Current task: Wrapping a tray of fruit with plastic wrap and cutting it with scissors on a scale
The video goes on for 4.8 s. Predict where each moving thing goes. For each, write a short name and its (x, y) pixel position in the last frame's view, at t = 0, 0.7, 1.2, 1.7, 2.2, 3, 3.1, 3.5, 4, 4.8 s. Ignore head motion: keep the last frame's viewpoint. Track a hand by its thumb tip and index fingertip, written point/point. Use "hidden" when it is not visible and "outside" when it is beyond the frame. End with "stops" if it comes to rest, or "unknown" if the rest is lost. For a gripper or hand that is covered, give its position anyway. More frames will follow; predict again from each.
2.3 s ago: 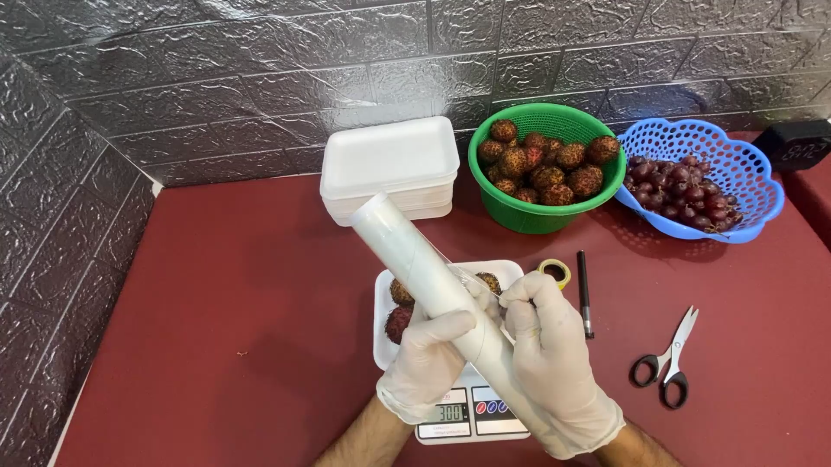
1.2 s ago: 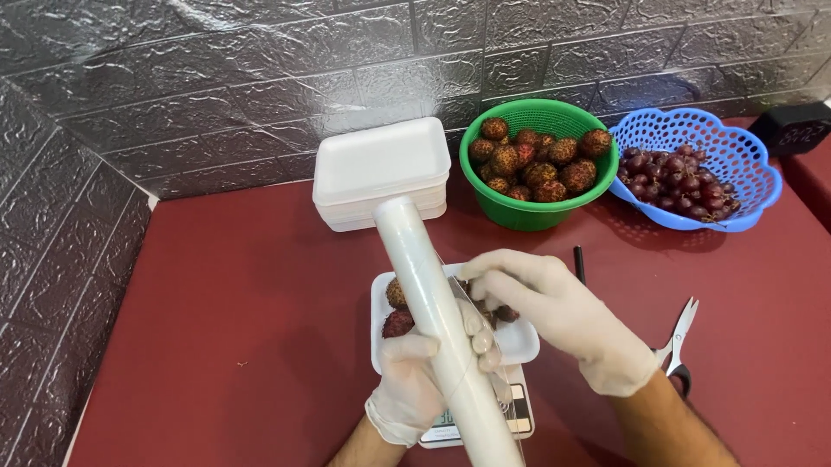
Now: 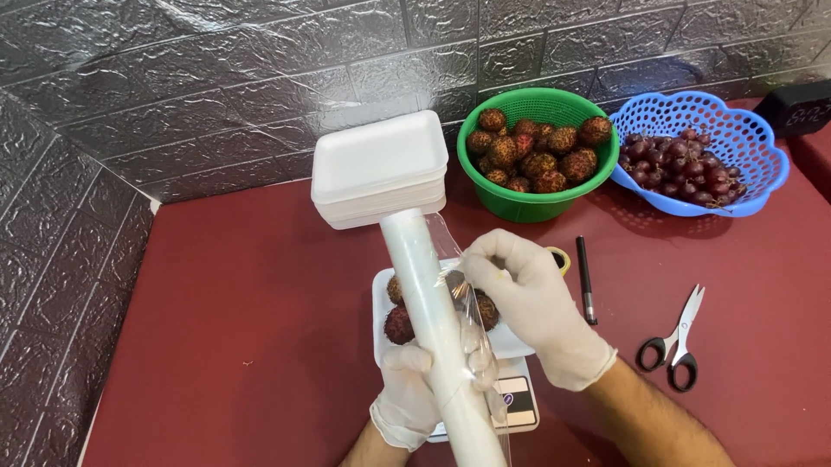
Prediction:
roll of clear plastic wrap: (444, 345) (416, 330) (416, 332) (417, 330) (445, 334) (454, 337) (454, 337) (451, 334) (428, 336) (426, 338)
left hand: (414, 304)/(467, 351) (389, 313)/(426, 294) (392, 309)/(421, 288) (397, 312)/(420, 291) (440, 327)/(465, 305) (462, 323)/(478, 307) (465, 321)/(474, 304) (464, 322)/(474, 305) (413, 325)/(456, 322) (411, 334)/(457, 325)
right hand: (468, 261)/(467, 272) (484, 392)/(473, 408) (494, 373)/(497, 391) (505, 367)/(509, 383) (474, 293)/(452, 294) (486, 294)/(494, 309) (497, 291)/(501, 308) (500, 285)/(508, 301) (469, 297)/(468, 308) (464, 243)/(472, 265)

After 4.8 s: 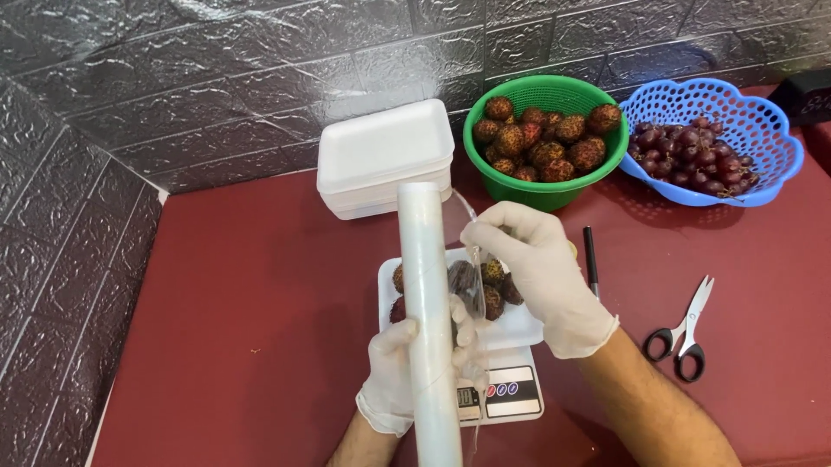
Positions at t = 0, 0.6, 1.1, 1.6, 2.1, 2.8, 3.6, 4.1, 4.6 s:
roll of clear plastic wrap: (430, 330) (405, 321) (402, 318) (422, 324) (448, 324) (470, 321) (487, 328) (493, 325) (481, 313)
left hand: (414, 325)/(461, 316) (383, 293)/(429, 281) (380, 288)/(423, 277) (409, 298)/(449, 287) (448, 305)/(481, 306) (494, 288)/(483, 275) (513, 289)/(495, 277) (518, 293)/(495, 281) (510, 286)/(493, 276)
right hand: (468, 234)/(476, 256) (482, 365)/(475, 389) (473, 398)/(475, 409) (505, 311)/(474, 306) (471, 283)/(477, 306) (528, 252)/(522, 264) (547, 255)/(542, 260) (556, 256)/(548, 261) (554, 250)/(548, 255)

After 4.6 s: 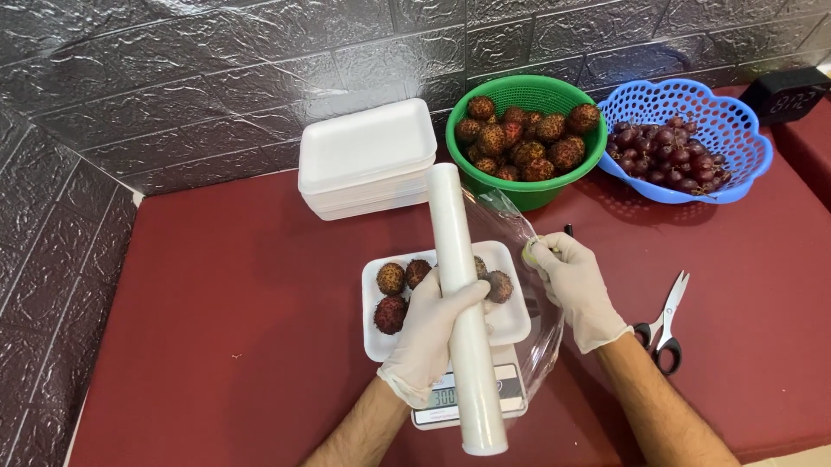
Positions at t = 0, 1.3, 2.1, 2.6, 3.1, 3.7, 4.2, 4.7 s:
roll of clear plastic wrap: (465, 309) (433, 308) (423, 295) (428, 295) (418, 297) (400, 302) (391, 302) (370, 294)
left hand: (493, 280)/(477, 272) (455, 277)/(434, 267) (451, 270)/(417, 252) (460, 267)/(412, 247) (451, 269)/(401, 248) (440, 271)/(391, 250) (420, 271)/(377, 251) (398, 272)/(367, 255)

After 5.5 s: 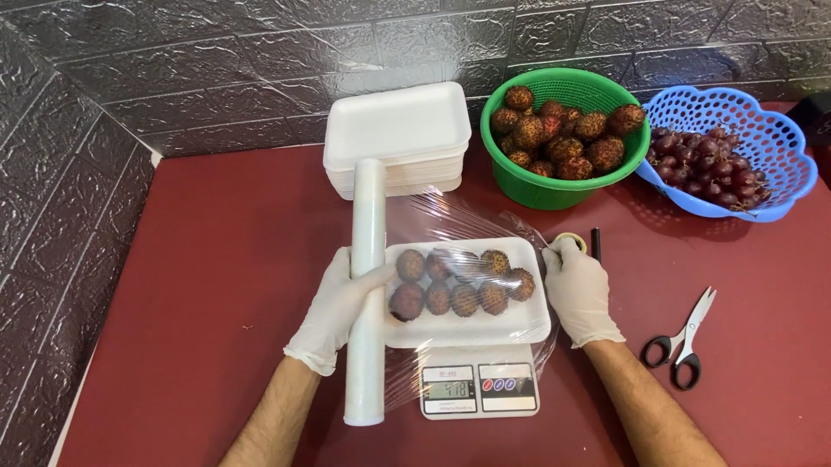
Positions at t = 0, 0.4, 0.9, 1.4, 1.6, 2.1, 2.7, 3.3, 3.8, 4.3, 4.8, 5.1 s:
roll of clear plastic wrap: (367, 292) (360, 294) (353, 303) (361, 314) (367, 318) (368, 320) (367, 320) (365, 321) (351, 320) (334, 318) (330, 320) (324, 320)
left hand: (395, 263)/(371, 255) (386, 265)/(367, 260) (374, 273)/(360, 273) (381, 282)/(364, 283) (388, 284)/(376, 287) (389, 280)/(379, 286) (387, 280)/(377, 284) (382, 282)/(372, 287) (367, 288)/(361, 284) (359, 289)/(330, 276) (349, 292)/(319, 281) (340, 291)/(318, 283)
right hand: (548, 254)/(551, 257) (548, 254)/(551, 257) (550, 255)/(553, 257) (541, 258)/(546, 253) (534, 264)/(531, 259) (522, 262)/(518, 253) (535, 263)/(535, 261) (540, 266)/(533, 265) (544, 263)/(531, 261) stops

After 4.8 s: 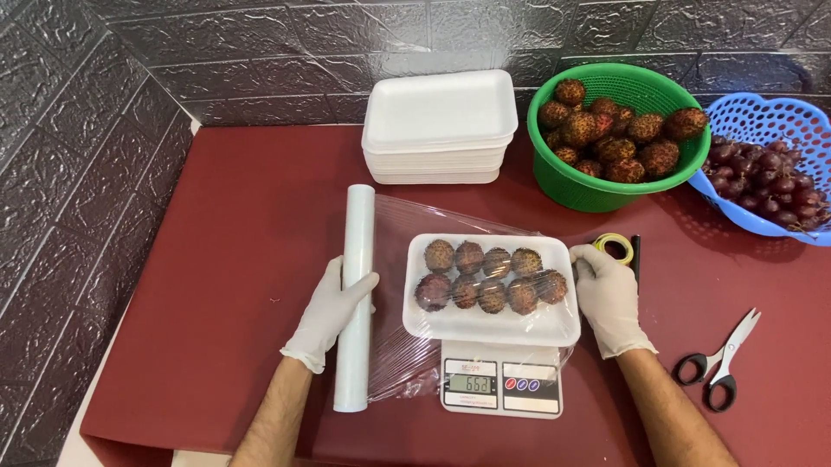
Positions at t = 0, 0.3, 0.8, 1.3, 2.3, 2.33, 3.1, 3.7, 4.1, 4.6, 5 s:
roll of clear plastic wrap: (356, 298) (350, 298) (348, 297) (339, 295) (352, 297) (353, 297) (351, 297) (350, 297) (357, 296) stops
left hand: (378, 272)/(347, 259) (369, 270)/(346, 261) (368, 277)/(342, 262) (356, 264)/(333, 268) (376, 273)/(349, 270) (376, 272)/(349, 270) (377, 270)/(349, 270) (375, 271)/(349, 271) (380, 271)/(354, 271) stops
right hand: (580, 261)/(567, 260) (581, 259)/(567, 257) (581, 262)/(567, 261) (582, 262)/(567, 260) (578, 276)/(551, 260) (577, 274)/(552, 260) (558, 249)/(548, 270) (558, 271)/(544, 259) (560, 261)/(547, 248) (564, 251)/(551, 244) (584, 273)/(577, 259)

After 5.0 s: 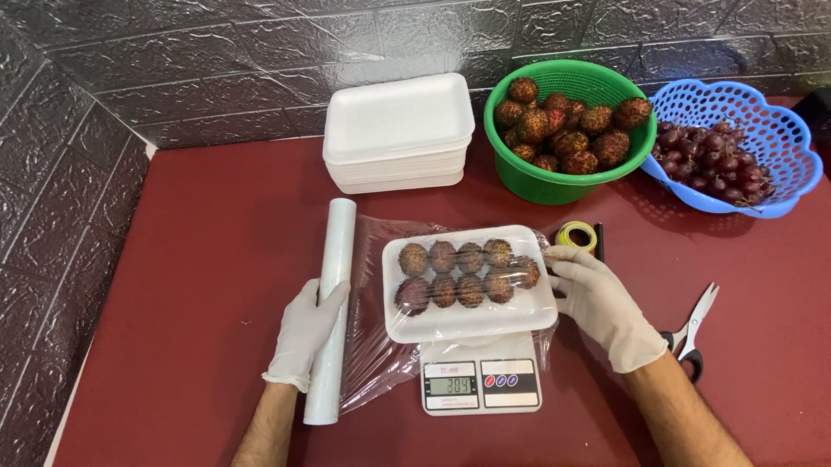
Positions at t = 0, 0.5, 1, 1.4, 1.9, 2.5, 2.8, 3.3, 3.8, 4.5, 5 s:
left hand: (354, 283)/(327, 284) (354, 280)/(326, 283) (354, 282)/(326, 284) (354, 281)/(325, 285) (355, 279)/(321, 284) (340, 283)/(338, 300) (340, 282)/(339, 298) (340, 281)/(338, 300) (357, 280)/(324, 284) (358, 278)/(327, 283) (342, 280)/(342, 298)
right hand: (551, 266)/(544, 253) (545, 236)/(519, 241) (541, 234)/(525, 242) (567, 289)/(541, 239) (545, 342)/(549, 238) (539, 339)/(554, 239) (539, 334)/(557, 243) (543, 341)/(555, 242) (554, 281)/(550, 231) (541, 228)/(520, 229) (527, 215)/(514, 231)

